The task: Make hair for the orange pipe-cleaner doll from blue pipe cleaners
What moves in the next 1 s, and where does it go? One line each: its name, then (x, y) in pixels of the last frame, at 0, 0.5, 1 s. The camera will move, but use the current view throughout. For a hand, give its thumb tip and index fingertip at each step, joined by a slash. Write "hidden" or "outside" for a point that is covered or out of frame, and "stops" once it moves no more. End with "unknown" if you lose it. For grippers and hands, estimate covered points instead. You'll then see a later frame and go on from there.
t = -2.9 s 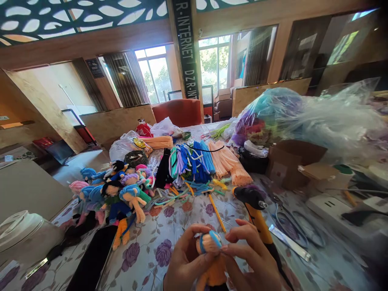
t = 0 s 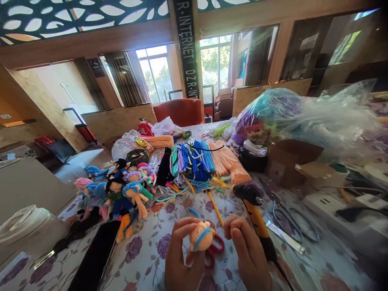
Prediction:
orange pipe-cleaner doll: (201, 242) (172, 290) outside
red-handled scissors: (213, 247) (213, 247) (199, 256)
right hand: (233, 229)/(229, 240) outside (204, 253)/(200, 249)

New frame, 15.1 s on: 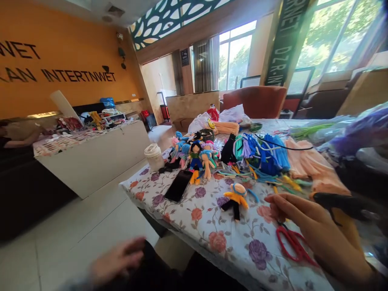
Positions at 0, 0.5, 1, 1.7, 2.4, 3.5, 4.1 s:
short blue pipe cleaner piece: (253, 195) (253, 195) (251, 195) (240, 212) (241, 212) (217, 191) (147, 272)
red-handled scissors: (290, 238) (290, 238) (290, 238) (290, 238) (290, 238) (280, 221) (211, 275)
right hand: (276, 197)/(270, 211) (266, 195)/(265, 197) (256, 200)/(255, 208) (241, 217)/(241, 226) (250, 216)/(249, 228) (285, 229)/(282, 230) (203, 275)/(213, 240)

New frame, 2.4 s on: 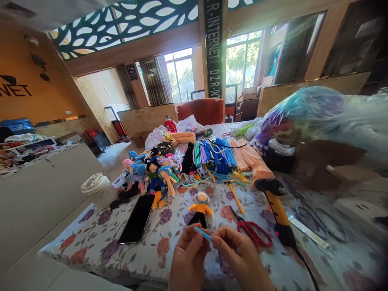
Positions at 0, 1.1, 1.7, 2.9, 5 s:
short blue pipe cleaner piece: (204, 234) (177, 220) outside outside hidden
red-handled scissors: (248, 227) (240, 223) outside outside outside
left hand: (199, 232)/(197, 227) (181, 229)/(178, 233) outside outside unknown
right hand: (212, 236)/(215, 249) (245, 228)/(244, 230) outside/(179, 290) outside outside

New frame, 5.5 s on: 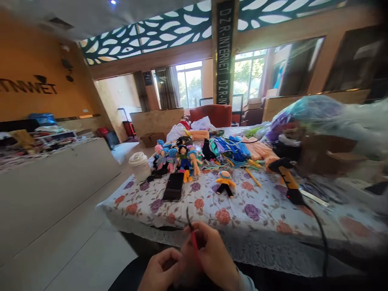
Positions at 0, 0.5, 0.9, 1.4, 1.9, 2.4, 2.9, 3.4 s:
short blue pipe cleaner piece: hidden (147, 265) (129, 264) (114, 271) (114, 266) (110, 266) (105, 266) (104, 262)
red-handled scissors: (193, 237) (179, 273) (146, 272) (128, 279) (130, 275) (129, 275) (129, 263) (123, 264)
left hand: (188, 261)/(184, 271) (154, 261)/(151, 270) (130, 266)/(132, 270) (115, 275)/(116, 281) (116, 272)/(115, 279) (113, 270)/(113, 277) (109, 264)/(110, 272) (108, 265)/(109, 273)
right hand: (182, 246)/(185, 238) (174, 286)/(180, 281) (143, 286)/(146, 279) (133, 280)/(123, 282) (134, 276)/(127, 277) (132, 275)/(124, 276) (131, 263)/(126, 263) (127, 264)/(119, 265)

